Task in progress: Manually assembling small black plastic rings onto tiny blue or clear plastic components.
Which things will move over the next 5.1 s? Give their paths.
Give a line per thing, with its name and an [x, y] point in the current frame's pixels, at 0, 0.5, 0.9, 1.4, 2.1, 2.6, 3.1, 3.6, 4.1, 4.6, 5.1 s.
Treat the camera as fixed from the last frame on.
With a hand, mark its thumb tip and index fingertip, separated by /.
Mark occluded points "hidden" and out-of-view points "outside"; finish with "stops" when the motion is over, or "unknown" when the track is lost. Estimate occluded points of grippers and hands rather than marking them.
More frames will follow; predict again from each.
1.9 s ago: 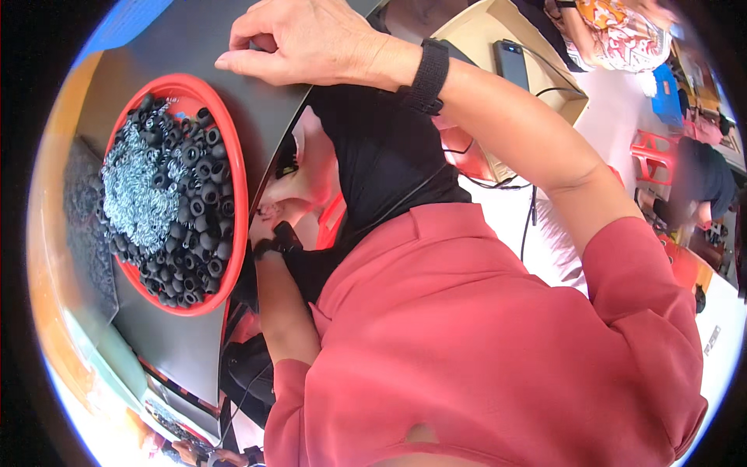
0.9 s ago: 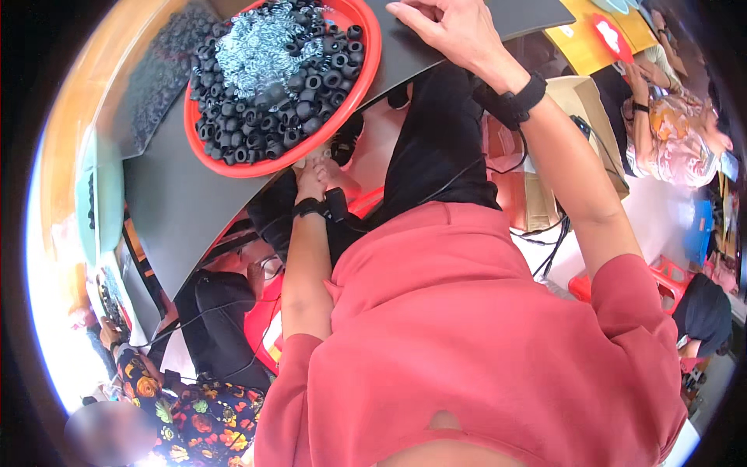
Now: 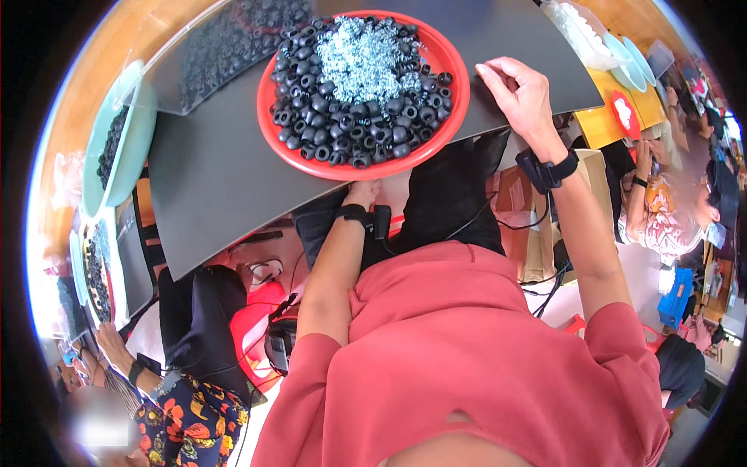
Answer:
left hand: [375, 162]/[378, 169] [363, 165]/[369, 172] [348, 167]/[356, 173] [350, 170]/[356, 176] [352, 174]/[356, 182] [356, 171]/[362, 178] [349, 175]/[355, 181] [353, 178]/[355, 185] [369, 171]/[373, 177] stops

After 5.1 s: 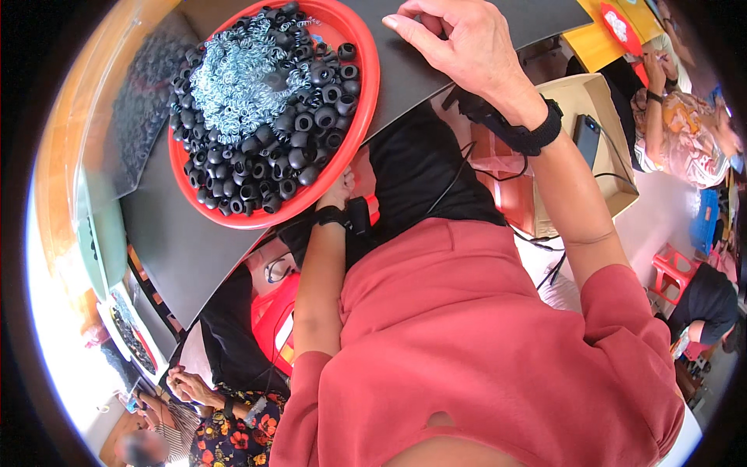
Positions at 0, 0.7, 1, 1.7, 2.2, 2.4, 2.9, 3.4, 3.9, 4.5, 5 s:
left hand: [339, 153]/[347, 158] [334, 145]/[337, 148] [347, 148]/[348, 155] [365, 160]/[367, 167] [366, 160]/[369, 168] [370, 159]/[373, 167] [380, 160]/[383, 167] [379, 160]/[382, 167] [384, 172]/[387, 178] [218, 24]/[268, 47] outside/[308, 2]
right hand: [396, 21]/[413, 22] [408, 10]/[422, 11] [424, 13]/[433, 11] [420, 7]/outside [422, 7]/[428, 1] [424, 7]/[431, 0] [424, 8]/outside [422, 7]/outside [413, 15]/[425, 12] [410, 30]/[424, 31] [406, 36]/[420, 33]

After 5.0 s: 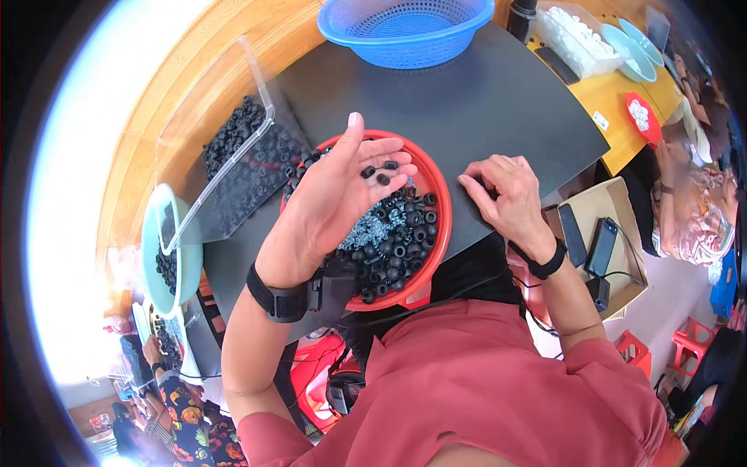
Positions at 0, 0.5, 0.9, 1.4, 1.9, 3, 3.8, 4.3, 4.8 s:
small black plastic plungers: [379, 170] [438, 144] [465, 139] [470, 151] [461, 154] hidden hidden hidden hidden
small black plastic plunger: [383, 180] [435, 151] [431, 148] stops
round black plastic ring: hidden hidden hidden hidden hidden [357, 259] [362, 256] [347, 259] [352, 243]
left hand: [352, 114]/[403, 147] [439, 91]/[447, 134] [472, 88]/[450, 130] [472, 70]/[461, 109] [329, 96]/[389, 86] [348, 267]/[353, 257] [368, 263]/[358, 246] [338, 259]/[348, 253] [335, 242]/[357, 239]
right hand: [467, 180]/[477, 178] [471, 176]/[472, 152] [462, 174]/[461, 137] [459, 168]/[466, 134] [458, 166]/[459, 138] [401, 147]/[394, 140] [415, 166]/[414, 164] [416, 162]/[412, 161] [370, 229]/[374, 214]

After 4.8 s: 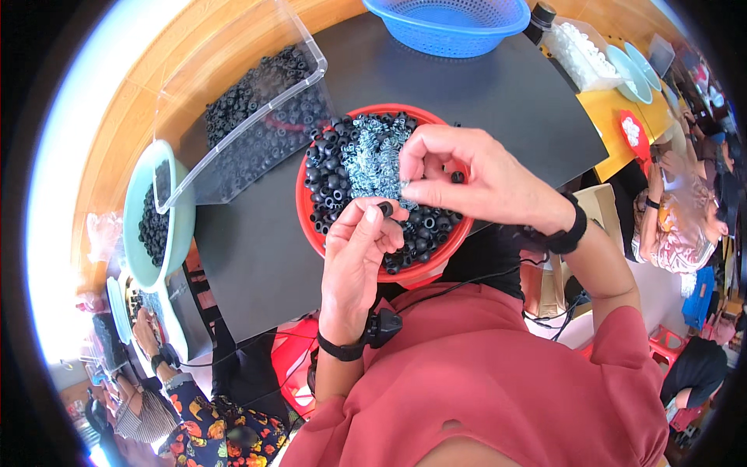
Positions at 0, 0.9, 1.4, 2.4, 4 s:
small black plastic plunger: [456, 125] [456, 125] [456, 125] hidden [413, 190]
round black plastic ring: [385, 209] [389, 211] [391, 212] hidden [400, 208]
tiny bluish metal spring: [405, 186] [387, 206] [391, 209] hidden [400, 206]
left hand: [369, 207]/[389, 206] [372, 205]/[389, 214] [382, 211]/[386, 195] [412, 208]/[422, 201] [395, 210]/[402, 185]
right hand: [414, 194]/[418, 181] [405, 230]/[404, 209] [439, 179]/[433, 159] [459, 160]/[447, 146] [426, 194]/[419, 183]

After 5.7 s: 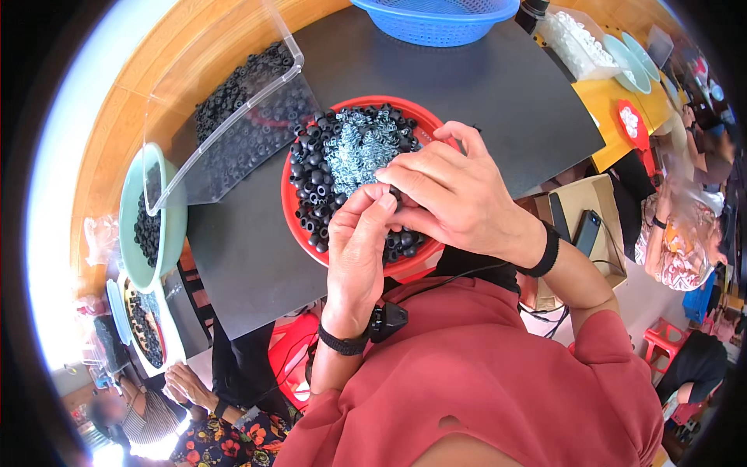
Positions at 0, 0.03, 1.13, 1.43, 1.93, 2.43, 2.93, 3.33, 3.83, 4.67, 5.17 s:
small black plastic plunger: [394, 190] [395, 190] [402, 181] [403, 193] [406, 215] [406, 204] [405, 193] [412, 201] [443, 180] hidden hidden
round black plastic ring: [394, 196] [395, 196] [404, 189] [391, 197] [407, 219] [406, 208] [405, 198] [412, 204] [443, 181] hidden hidden
left hand: [384, 196]/[400, 189] [383, 196]/[399, 190] [404, 201]/[392, 187] [401, 202]/[390, 183] [398, 209]/[415, 208] [399, 202]/[415, 197] [399, 196]/[418, 186] [401, 203]/[422, 199] [405, 238]/[409, 220] [263, 254]/[269, 254] [257, 270]/[263, 271]
right hand: [397, 215]/[389, 173] [396, 215]/[390, 173] [411, 206]/[406, 167] [425, 193]/[409, 164] [413, 226]/[387, 189] [409, 211]/[390, 183] [407, 215]/[393, 177] [417, 211]/[419, 186] [440, 192]/[466, 160] [511, 141]/[510, 137] [514, 140]/[515, 130]

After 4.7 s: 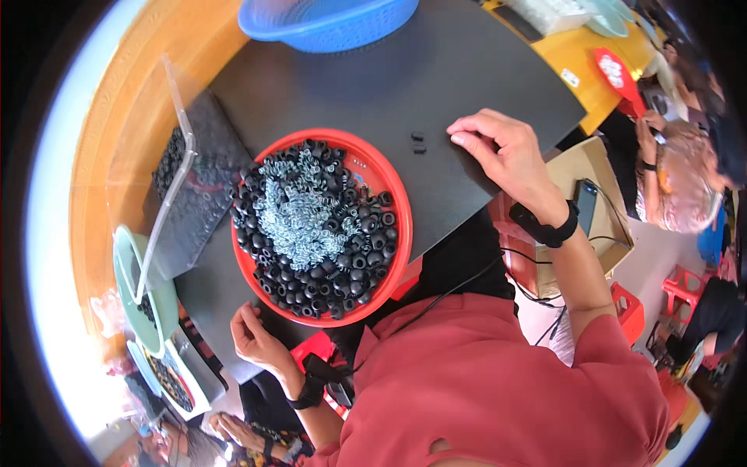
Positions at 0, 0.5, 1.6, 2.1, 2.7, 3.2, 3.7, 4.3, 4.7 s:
tiny bluish metal spring: hidden hidden hidden hidden hidden [289, 186] [310, 248] [477, 194] [477, 201]
left hand: [243, 308]/[249, 304] [241, 323]/[249, 321] [210, 361]/[237, 362] unknown
right hand: [461, 137]/[460, 132] [467, 133]/[466, 121] [455, 125]/[471, 124] [457, 123]/[473, 121] [297, 189]/[314, 171] [284, 186]/[302, 168] [313, 248]/[323, 250] [490, 191]/[484, 198] [488, 198]/[483, 202]

